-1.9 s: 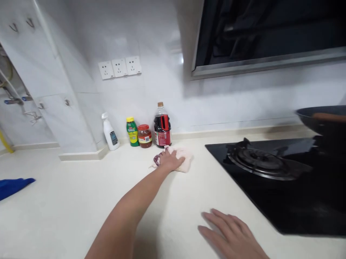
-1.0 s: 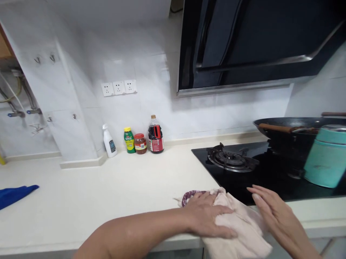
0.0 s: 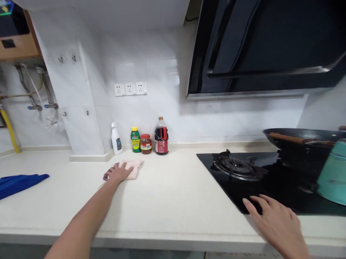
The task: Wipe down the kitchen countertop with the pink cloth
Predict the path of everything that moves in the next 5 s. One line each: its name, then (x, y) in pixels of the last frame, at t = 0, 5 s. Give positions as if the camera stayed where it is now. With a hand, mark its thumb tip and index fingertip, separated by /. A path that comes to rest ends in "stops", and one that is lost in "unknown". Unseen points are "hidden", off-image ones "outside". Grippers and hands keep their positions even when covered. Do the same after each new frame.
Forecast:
pink cloth with purple pattern: (126, 170) (66, 234)
left hand: (133, 166)/(126, 163) outside/(66, 218)

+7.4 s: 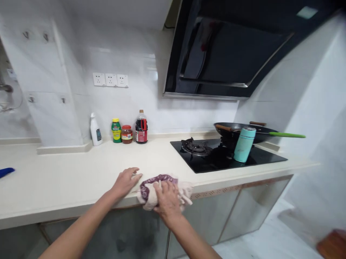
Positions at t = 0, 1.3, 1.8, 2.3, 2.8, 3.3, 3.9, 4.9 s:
pink cloth with purple pattern: (163, 191) (244, 178) (229, 179) (206, 189) (239, 174) (232, 172) (181, 174) (229, 174)
right hand: (154, 206)/(153, 185) (243, 184)/(240, 171) (226, 185)/(224, 174) (211, 190)/(209, 175) (234, 160)/(238, 153) (220, 158)/(220, 159) (165, 172)/(163, 169) (226, 165)/(231, 162)

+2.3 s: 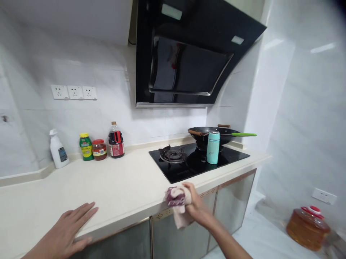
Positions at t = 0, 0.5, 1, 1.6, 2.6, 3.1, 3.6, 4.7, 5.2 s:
pink cloth with purple pattern: (180, 203) (211, 179) (206, 177) (156, 189) (204, 180) (167, 194) (162, 191) hidden (81, 204)
left hand: (87, 236)/(97, 210) (88, 239)/(97, 210) (90, 237)/(99, 207) (89, 239)/(98, 211) (89, 239)/(98, 212) (89, 238)/(96, 211) (85, 236)/(89, 219) outside/(47, 227) outside/(44, 228)
right hand: (184, 204)/(182, 186) (206, 165)/(209, 157) (194, 165)/(196, 165) (138, 190)/(136, 187) (199, 171)/(204, 167) (161, 187)/(161, 181) (157, 189)/(158, 179) unknown

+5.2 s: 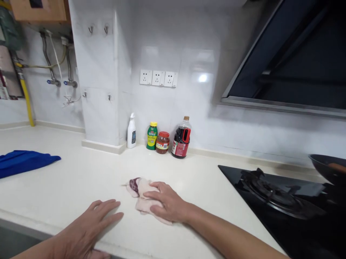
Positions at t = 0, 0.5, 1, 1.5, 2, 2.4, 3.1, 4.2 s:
pink cloth with purple pattern: (149, 198) (213, 175) (187, 201) (164, 231) (258, 243) (203, 186) (144, 158) (166, 179)
left hand: (106, 257)/(123, 215) (104, 255)/(121, 215) (107, 248)/(121, 214) (110, 245)/(119, 209) (97, 246)/(112, 213) (72, 212)/(83, 196) (71, 211)/(81, 193) (74, 201)/(79, 191)
right hand: (153, 204)/(146, 190) (216, 179)/(214, 172) (189, 214)/(185, 197) (171, 248)/(166, 224) (261, 255)/(252, 231) (202, 193)/(200, 182) (142, 162)/(142, 156) (170, 184)/(168, 174)

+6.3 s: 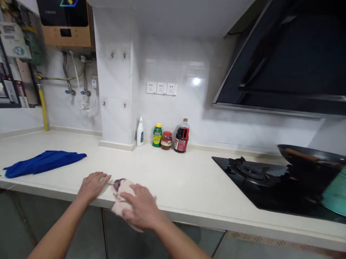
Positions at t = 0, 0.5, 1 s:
pink cloth with purple pattern: (125, 199) (139, 200) (230, 212)
right hand: (125, 214)/(122, 197) (142, 216)/(136, 201) (246, 233)/(237, 214)

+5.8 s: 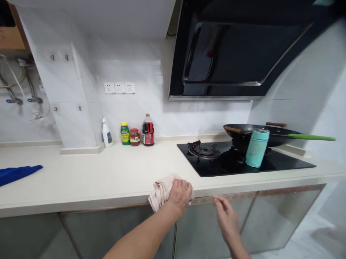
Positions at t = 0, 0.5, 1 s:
pink cloth with purple pattern: (168, 192) (172, 192) (121, 202)
left hand: (188, 191)/(188, 184) (191, 196)/(194, 188) (137, 201)/(140, 191)
right hand: (212, 198)/(210, 197) (201, 175)/(201, 179) (203, 177)/(203, 181)

